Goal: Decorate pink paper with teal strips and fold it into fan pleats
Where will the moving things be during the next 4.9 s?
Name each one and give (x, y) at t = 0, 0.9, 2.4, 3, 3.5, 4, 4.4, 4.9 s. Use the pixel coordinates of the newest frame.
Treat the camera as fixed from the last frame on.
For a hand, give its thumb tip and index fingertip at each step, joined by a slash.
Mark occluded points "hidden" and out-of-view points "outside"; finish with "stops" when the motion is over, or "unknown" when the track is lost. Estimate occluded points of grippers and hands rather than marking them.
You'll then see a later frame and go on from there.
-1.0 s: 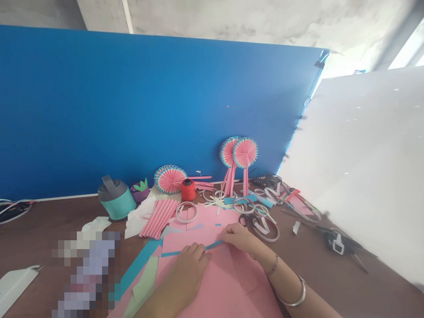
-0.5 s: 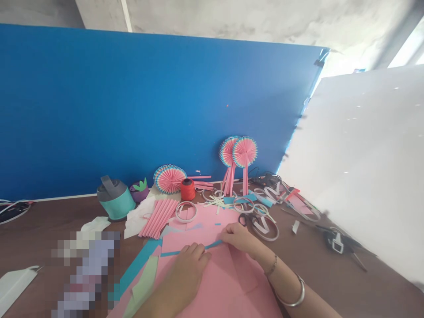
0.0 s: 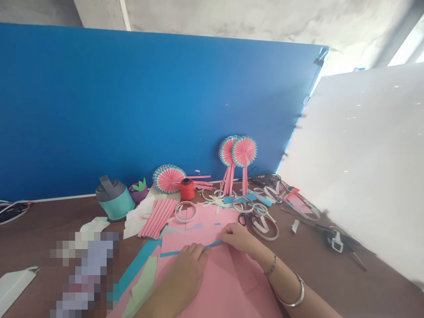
pink paper sheet: (202, 287) (202, 288) (201, 288) (199, 285) (197, 275) (197, 275) (197, 276) (199, 272)
long teal paper strip: (192, 249) (192, 250) (193, 250) (191, 247) (189, 235) (184, 240) (182, 247) (184, 243)
left hand: (197, 265)/(211, 252) (197, 265)/(209, 254) (198, 265)/(210, 253) (194, 261)/(205, 246) (192, 249)/(201, 233) (199, 234)/(200, 223) (209, 228)/(211, 235) (213, 227)/(216, 229)
right hand: (220, 238)/(229, 241) (228, 243)/(231, 244) (230, 241)/(234, 245) (225, 236)/(222, 240) (222, 228)/(219, 232) (217, 229)/(211, 232) (218, 229)/(211, 231) (224, 217)/(218, 219)

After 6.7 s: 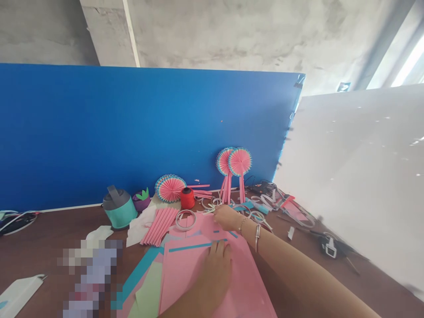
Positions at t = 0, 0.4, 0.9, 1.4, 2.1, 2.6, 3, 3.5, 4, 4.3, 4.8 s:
white tape strip: hidden (212, 209) (215, 204) (209, 212) (197, 227) (191, 236) (192, 236) (189, 249) (187, 254) stops
left hand: (226, 263)/(231, 250) (226, 276)/(229, 261) (221, 269)/(231, 261) (208, 214)/(214, 221) (189, 226)/(188, 236) (172, 239)/(170, 247) (172, 239)/(168, 249) (164, 252)/(163, 260) (158, 258)/(160, 264) stops
right hand: (219, 221)/(219, 224) (217, 218)/(215, 221) (219, 200)/(217, 204) (214, 208)/(212, 210) (207, 224)/(205, 230) (212, 232)/(213, 238) (216, 231)/(218, 236) (214, 239)/(220, 244) (215, 245)/(218, 249) stops

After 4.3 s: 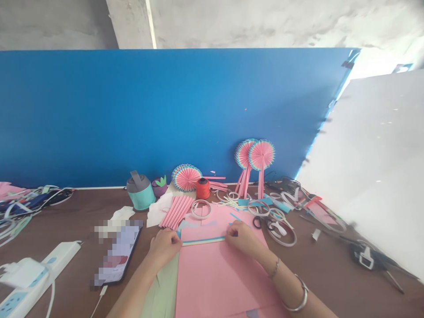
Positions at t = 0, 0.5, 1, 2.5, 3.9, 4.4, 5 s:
long teal paper strip: (205, 239) (205, 239) (205, 239) (211, 238) (199, 246) (198, 248) (195, 251)
white tape strip: (203, 242) (203, 242) (203, 242) (211, 241) (201, 248) (199, 250) (196, 253)
left hand: (176, 243)/(177, 249) (176, 242)/(177, 248) (176, 243)/(177, 248) (214, 267)/(214, 243) (209, 260)/(221, 253) (210, 260)/(224, 252) (208, 259)/(219, 254)
right hand: (231, 237)/(235, 241) (231, 238)/(234, 242) (231, 236)/(235, 240) (238, 228)/(240, 227) (231, 225)/(230, 230) (230, 235)/(223, 233) (227, 237)/(221, 237)

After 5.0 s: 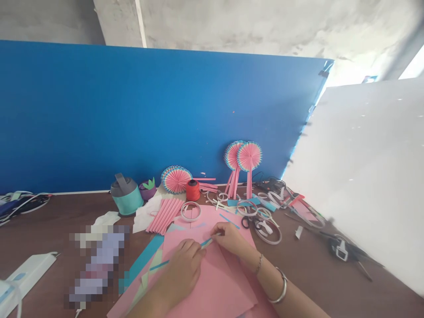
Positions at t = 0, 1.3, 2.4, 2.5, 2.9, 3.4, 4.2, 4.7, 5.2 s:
pink paper sheet: (203, 284) (200, 284) (199, 285) (199, 285) (199, 286) (199, 285) (193, 285) stops
long teal paper strip: (184, 254) (182, 255) (181, 257) (181, 257) (181, 257) (181, 258) (172, 257) (170, 259) (168, 259)
left hand: (196, 262)/(208, 256) (198, 262)/(209, 255) (194, 261)/(207, 248) (194, 262)/(207, 248) (193, 262)/(206, 248) (196, 264)/(207, 251) (195, 242)/(197, 249) stops

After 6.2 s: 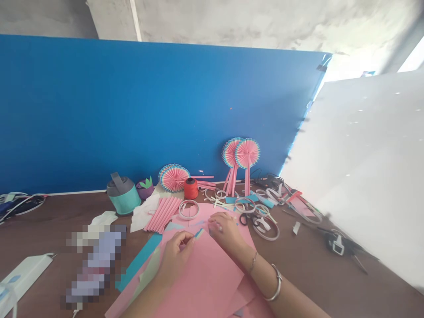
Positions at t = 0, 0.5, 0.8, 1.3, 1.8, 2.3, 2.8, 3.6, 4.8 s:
right hand: (213, 226)/(208, 227) (205, 237)/(203, 241) (202, 244)/(202, 249) (203, 248)/(201, 248) (205, 246)/(203, 250) (204, 245)/(205, 251) (205, 244)/(203, 250) (204, 244)/(202, 248) (205, 245)/(201, 247)

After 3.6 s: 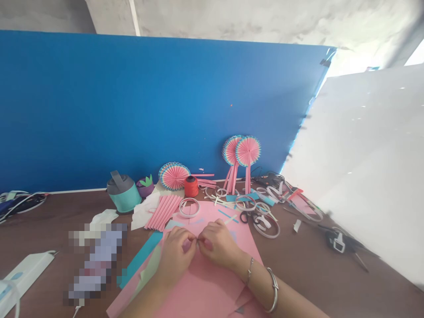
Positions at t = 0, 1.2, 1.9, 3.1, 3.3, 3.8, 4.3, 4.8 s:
pink paper sheet: (193, 284) (192, 285) (196, 268) (203, 255) stops
long teal paper strip: hidden hidden (185, 232) (216, 288) (210, 286) (211, 286) (204, 288) (204, 288)
white tape strip: hidden hidden (186, 234) (215, 284) (209, 282) (210, 282) (204, 284) (204, 284)
thin white tape roll: (246, 203) (246, 203) (246, 203) (246, 203) (245, 203) (235, 200) (197, 222) (198, 222)
left hand: (193, 240)/(195, 246) (193, 242)/(197, 245) (164, 222)/(165, 213) (180, 236)/(177, 218) (175, 235)/(174, 218) (198, 270)/(204, 244) (190, 239)/(190, 218) (188, 236)/(194, 221)
right hand: (204, 242)/(202, 245) (205, 242)/(202, 244) (212, 220)/(207, 222) (225, 220)/(219, 216) (248, 210)/(244, 208) (233, 200)/(234, 210) (205, 229)/(201, 235) (204, 235)/(201, 239)

